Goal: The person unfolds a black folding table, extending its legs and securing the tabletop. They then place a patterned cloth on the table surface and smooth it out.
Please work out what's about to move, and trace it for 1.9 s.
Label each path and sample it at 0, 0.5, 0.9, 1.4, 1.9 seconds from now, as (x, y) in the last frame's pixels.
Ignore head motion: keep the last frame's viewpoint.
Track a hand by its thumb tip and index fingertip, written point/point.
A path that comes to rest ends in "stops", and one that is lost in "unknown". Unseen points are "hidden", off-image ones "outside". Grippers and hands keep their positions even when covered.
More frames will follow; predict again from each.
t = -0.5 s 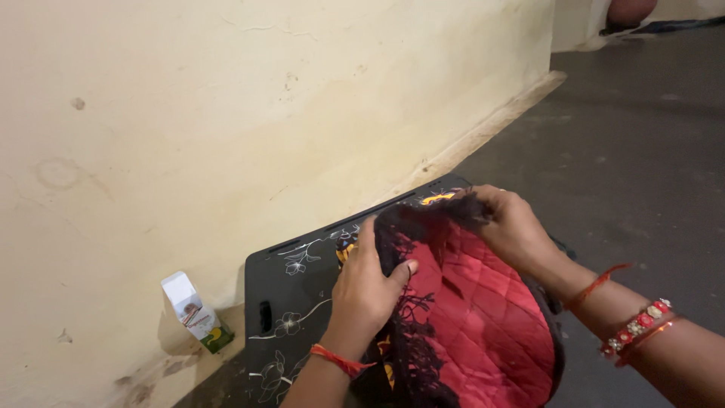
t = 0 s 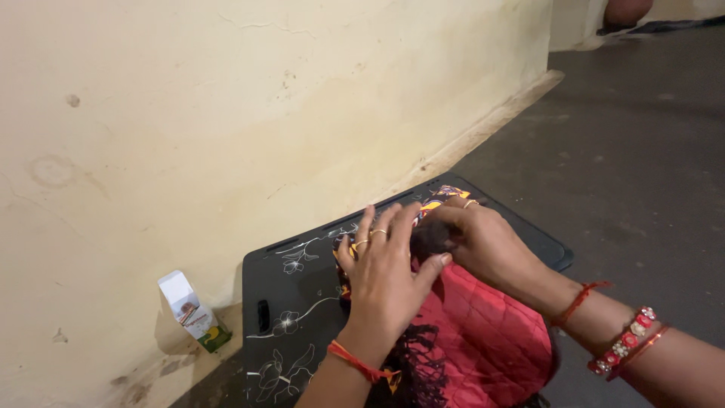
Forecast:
fringed patterned cloth with red quilted lining: (464, 315) (466, 317) (465, 314) (448, 301) (432, 303)
left hand: (446, 261)/(413, 201) (415, 249)/(413, 227) (411, 233)/(404, 217) (362, 202)/(366, 209) (311, 204)/(315, 194)
right hand: (446, 243)/(428, 218) (439, 239)/(429, 219) (453, 226)/(444, 213) (460, 214)/(463, 207) (436, 216)/(439, 202)

